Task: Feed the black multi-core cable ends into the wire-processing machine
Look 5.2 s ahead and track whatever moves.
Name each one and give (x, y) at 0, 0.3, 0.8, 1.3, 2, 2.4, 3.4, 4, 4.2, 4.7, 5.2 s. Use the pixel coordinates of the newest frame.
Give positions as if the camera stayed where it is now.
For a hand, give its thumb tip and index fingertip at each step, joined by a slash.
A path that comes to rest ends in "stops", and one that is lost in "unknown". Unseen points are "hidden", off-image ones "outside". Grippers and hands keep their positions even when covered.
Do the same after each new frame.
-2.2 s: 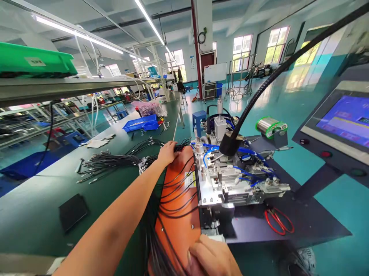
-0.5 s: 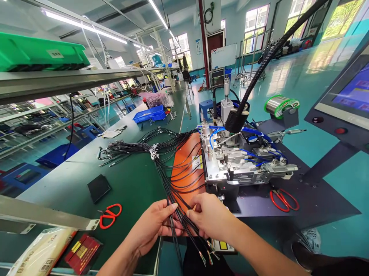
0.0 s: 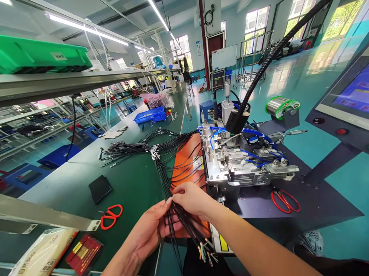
left hand: (176, 202)/(177, 202) (179, 208)/(177, 203) (174, 207)/(174, 203) (166, 196)/(165, 200) (167, 189)/(162, 191) (170, 186)/(160, 185) (172, 200)/(175, 202) (213, 206)/(217, 207) (218, 208)/(221, 209) (216, 205)/(217, 209) (215, 205)/(213, 210)
right hand: (173, 198)/(171, 201) (168, 198)/(168, 199) (166, 195)/(166, 196) (194, 212)/(191, 209) (200, 230)/(195, 232) (186, 236)/(181, 241) (200, 212)/(197, 215) (223, 206)/(216, 205) (227, 206)/(223, 201) (235, 211)/(234, 206) (228, 207)/(225, 202)

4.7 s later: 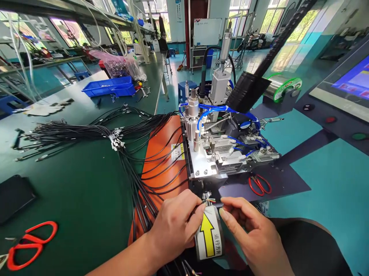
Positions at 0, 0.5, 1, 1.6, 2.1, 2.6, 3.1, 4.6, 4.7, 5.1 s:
red-handled scissors: (258, 183) (258, 183) (258, 183) (258, 183) (258, 183) (258, 183) (258, 183) (256, 186) (260, 191) (254, 216)
left hand: (203, 208)/(202, 212) (201, 208)/(198, 214) (199, 206)/(196, 213) (199, 207)/(198, 212) (199, 210)/(194, 223) (200, 212)/(195, 225) (199, 212)/(196, 225) (199, 202)/(199, 212) stops
right hand: (224, 212)/(221, 204) (217, 208)/(211, 201) (209, 210)/(204, 211) (215, 200)/(211, 204) (217, 201)/(216, 213) (214, 200)/(215, 214) (212, 200)/(214, 213) (263, 190)/(261, 189) (265, 196)/(261, 193) (249, 221)/(251, 204)

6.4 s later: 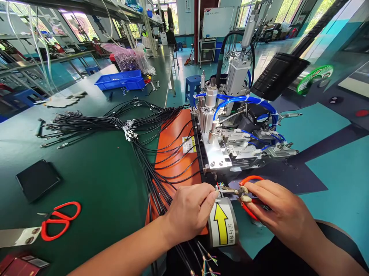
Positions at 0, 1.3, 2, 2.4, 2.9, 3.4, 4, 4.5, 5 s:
red-handled scissors: (246, 195) hidden (269, 181) stops
left hand: (216, 196)/(216, 202) (218, 198)/(222, 200) (218, 197)/(216, 203) (217, 197)/(215, 202) (216, 199)/(214, 205) (216, 200)/(214, 208) (215, 200)/(213, 209) (218, 197)/(216, 203) (218, 196)/(219, 197)

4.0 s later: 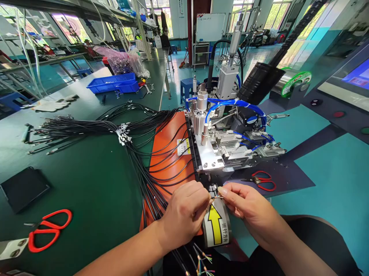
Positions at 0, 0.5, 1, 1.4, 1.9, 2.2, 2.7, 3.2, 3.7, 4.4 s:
black multi-core cable: (171, 193) (170, 193) (171, 191) (173, 186) stops
left hand: (209, 201)/(207, 210) (212, 198)/(210, 203) (211, 197)/(212, 197) (203, 194)/(214, 190) (203, 194)/(213, 189) (201, 194)/(212, 190) (202, 193)/(212, 189) (203, 194)/(211, 191) (205, 195)/(211, 192) (203, 192)/(207, 191)
right hand: (220, 189)/(226, 205) (220, 188)/(220, 199) (222, 189)/(221, 196) (221, 183)/(219, 190) (220, 182)/(218, 189) stops

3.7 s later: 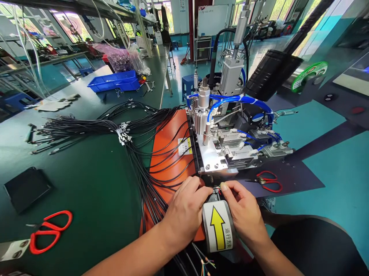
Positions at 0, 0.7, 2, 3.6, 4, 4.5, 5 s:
left hand: (207, 198)/(214, 194) (205, 195)/(210, 194) (204, 195)/(208, 195) (204, 208)/(211, 204) (211, 206)/(211, 208) (203, 202)/(212, 206) (217, 207)/(219, 208)
right hand: (223, 185)/(220, 191) (221, 183)/(219, 192) (225, 185)/(226, 194) (198, 259)/(198, 265) (217, 214)/(214, 224) (219, 220)/(215, 202) (241, 225)/(234, 220)

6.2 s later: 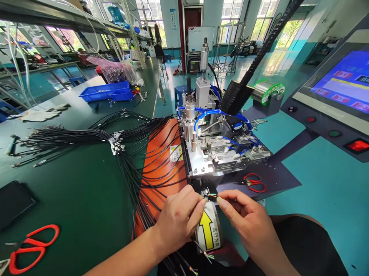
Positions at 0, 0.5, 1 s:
right hand: (219, 199)/(217, 200) (215, 193)/(214, 194) (214, 191)/(213, 193)

